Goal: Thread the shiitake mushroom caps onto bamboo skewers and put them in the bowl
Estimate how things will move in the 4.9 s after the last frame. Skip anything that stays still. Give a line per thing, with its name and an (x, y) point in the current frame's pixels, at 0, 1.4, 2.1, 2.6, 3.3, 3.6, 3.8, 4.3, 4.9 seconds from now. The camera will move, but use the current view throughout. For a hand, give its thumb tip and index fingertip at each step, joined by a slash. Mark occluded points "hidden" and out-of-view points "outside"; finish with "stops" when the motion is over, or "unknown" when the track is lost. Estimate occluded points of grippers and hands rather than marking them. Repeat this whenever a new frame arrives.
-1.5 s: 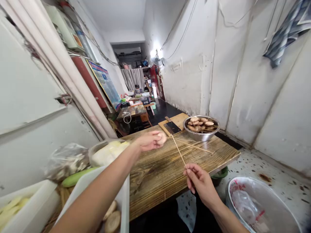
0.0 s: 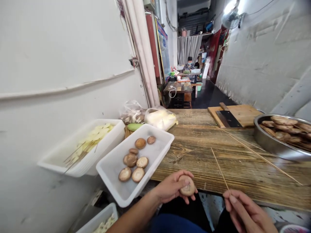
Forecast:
large shiitake mushroom cap: (187, 186) (221, 149) (218, 151) (224, 155) (223, 155) (224, 156) (225, 157) (229, 160) (232, 164)
bamboo skewer: (224, 178) (243, 190) (238, 190) (245, 196) (248, 197) (250, 199) (250, 199) (248, 201) (247, 204)
left hand: (188, 178)/(191, 177) (214, 141)/(222, 140) (213, 141)/(226, 146) (221, 148)/(227, 148) (221, 148)/(227, 147) (223, 150)/(229, 149) (225, 150)/(231, 150) (230, 155)/(236, 154) (233, 161)/(238, 159)
right hand: (229, 196)/(221, 193) (259, 223)/(240, 202) (255, 224)/(240, 203) outside/(249, 208) outside/(250, 207) outside/(251, 206) outside/(252, 208) outside/(250, 211) outside/(248, 210)

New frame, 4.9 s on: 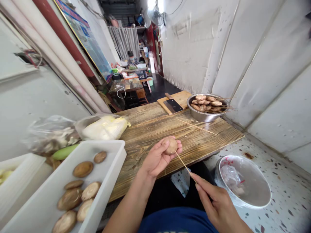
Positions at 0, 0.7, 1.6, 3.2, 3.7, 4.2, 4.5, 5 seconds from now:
large shiitake mushroom cap: (171, 145) (167, 145) (166, 148) (160, 157) (161, 152) (163, 158) (162, 155) (189, 152)
small shiitake mushroom cap: (100, 157) (100, 157) (100, 157) (100, 157) (100, 155) (100, 154) (104, 121) (170, 124)
bamboo skewer: (187, 169) (182, 167) (182, 170) (174, 177) (174, 171) (176, 174) (175, 175) (200, 173)
left hand: (170, 142)/(175, 138) (168, 141)/(172, 137) (160, 145)/(168, 142) (157, 148)/(161, 148) (101, 157)/(89, 164) (99, 153)/(99, 149) (98, 119)/(110, 117) (168, 121)/(170, 118)
right hand: (198, 188)/(188, 173) (188, 179)/(180, 165) (176, 161)/(172, 164) (165, 164)/(167, 172) (168, 162)/(166, 165) (172, 171)/(168, 171) (170, 166)/(165, 168) (196, 166)/(190, 167)

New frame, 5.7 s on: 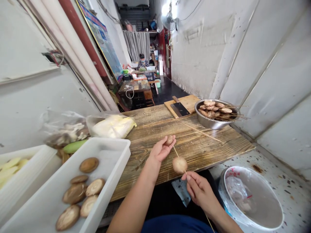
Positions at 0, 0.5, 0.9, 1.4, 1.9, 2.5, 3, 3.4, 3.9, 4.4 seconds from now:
large shiitake mushroom cap: (180, 165) (179, 166) (179, 167) (180, 167) (180, 167) (182, 168) (182, 168) (181, 167) (182, 160) (184, 160)
small shiitake mushroom cap: (169, 140) (168, 141) (169, 141) (171, 142) (171, 142) (173, 144) (175, 146) (175, 148) (178, 146) (177, 143)
left hand: (168, 138)/(168, 135) (167, 139)/(167, 137) (166, 138)/(169, 136) (168, 138)/(171, 137) (169, 139)/(172, 137) (172, 141)/(171, 138) (174, 143)/(174, 140) (175, 145)/(175, 141) (175, 141)/(178, 139) (187, 152)/(189, 152)
right hand: (186, 175)/(182, 180) (185, 178)/(181, 183) (186, 178)/(181, 182) (187, 178)/(182, 183) (187, 177)/(182, 182) (188, 179)/(184, 185) (188, 179)/(184, 186) (188, 179)/(186, 188) (189, 173)/(185, 179) (187, 171)/(187, 182)

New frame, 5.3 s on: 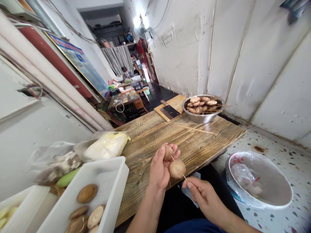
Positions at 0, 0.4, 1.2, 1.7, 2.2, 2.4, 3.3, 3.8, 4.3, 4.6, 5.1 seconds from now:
large shiitake mushroom cap: (177, 169) (177, 168) (175, 160) (167, 163) (166, 161) (163, 161) (154, 157) (155, 157) (156, 157) (158, 157) (159, 159)
small shiitake mushroom cap: (167, 153) (168, 154) (167, 147) (163, 149) (160, 150) (157, 150) (146, 149) (146, 148) (148, 147) stops
bamboo skewer: (190, 185) (189, 184) (190, 178) (177, 182) (177, 179) (175, 178) (170, 172) (170, 176) (171, 176) (172, 176) (172, 178)
bamboo skewer: hidden hidden hidden hidden (191, 127) (190, 127) (178, 177) (175, 180) (175, 179) (176, 179) (176, 177)
left hand: (164, 146)/(168, 144) (165, 147)/(168, 145) (154, 150)/(170, 143) (159, 149)/(166, 145) (158, 150)/(165, 148) (156, 150)/(164, 148) (143, 149)/(152, 146) (143, 148)/(153, 144) (144, 148)/(155, 143) (146, 148)/(157, 144) (148, 150)/(158, 145)
right hand: (187, 183)/(184, 192) (187, 180)/(186, 191) (187, 172)/(186, 180) (191, 136)/(192, 133) (195, 133)/(195, 130) (192, 134)/(192, 131) (191, 192)/(182, 184) (193, 201)/(179, 185) stops

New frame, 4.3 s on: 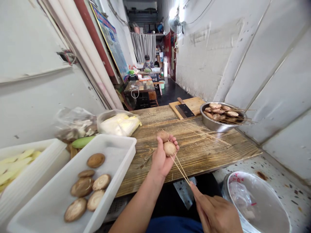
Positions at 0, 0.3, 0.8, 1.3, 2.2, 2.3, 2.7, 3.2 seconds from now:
large shiitake mushroom cap: (170, 148) (171, 149) (173, 151) (175, 154) (183, 160) (180, 162) (176, 164) (179, 168)
small shiitake mushroom cap: (163, 137) (165, 137) (166, 138) (168, 140) (173, 146) (170, 148) (168, 149) (171, 151)
bamboo skewer: (180, 170) (181, 171) (183, 173) (184, 177) (193, 173) (189, 176) (185, 179) (186, 184)
bamboo skewer: (185, 175) (186, 175) (187, 173) (188, 175) (195, 173) (191, 174) (187, 175) (188, 182)
left hand: (160, 136)/(171, 136) (162, 137)/(173, 137) (164, 139)/(175, 138) (167, 142)/(178, 140) (164, 144)/(177, 140) (159, 141)/(171, 136) (157, 141)/(171, 139) (165, 142)/(175, 143)
right hand: (198, 200)/(191, 181) (198, 200)/(191, 181) (199, 201)/(193, 183) (197, 201)/(188, 185) (200, 187)/(193, 173) (197, 188)/(190, 174) (195, 192)/(186, 178) (197, 198)/(186, 183)

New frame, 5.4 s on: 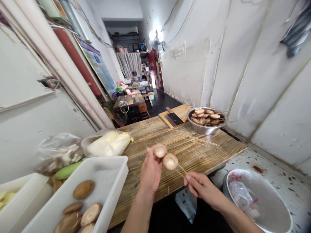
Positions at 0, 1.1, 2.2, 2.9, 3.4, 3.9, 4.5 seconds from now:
large shiitake mushroom cap: (170, 162) (169, 165) (172, 179) (157, 162) (194, 127) (195, 117) (195, 118)
small shiitake mushroom cap: (160, 151) (159, 150) (161, 160) (145, 149) (186, 119) (188, 114) (189, 116)
bamboo skewer: (184, 176) (177, 184) (176, 182) (169, 180) (203, 139) (205, 124) (205, 123)
bamboo skewer: (185, 172) (182, 179) hidden (175, 177) (207, 140) (206, 122) (207, 122)
left hand: (151, 148)/(159, 145) (162, 153)/(167, 152) (164, 165)/(174, 162) (151, 152)/(155, 150) (170, 155)/(168, 148) (181, 165)/(181, 159) (185, 171)/(188, 166)

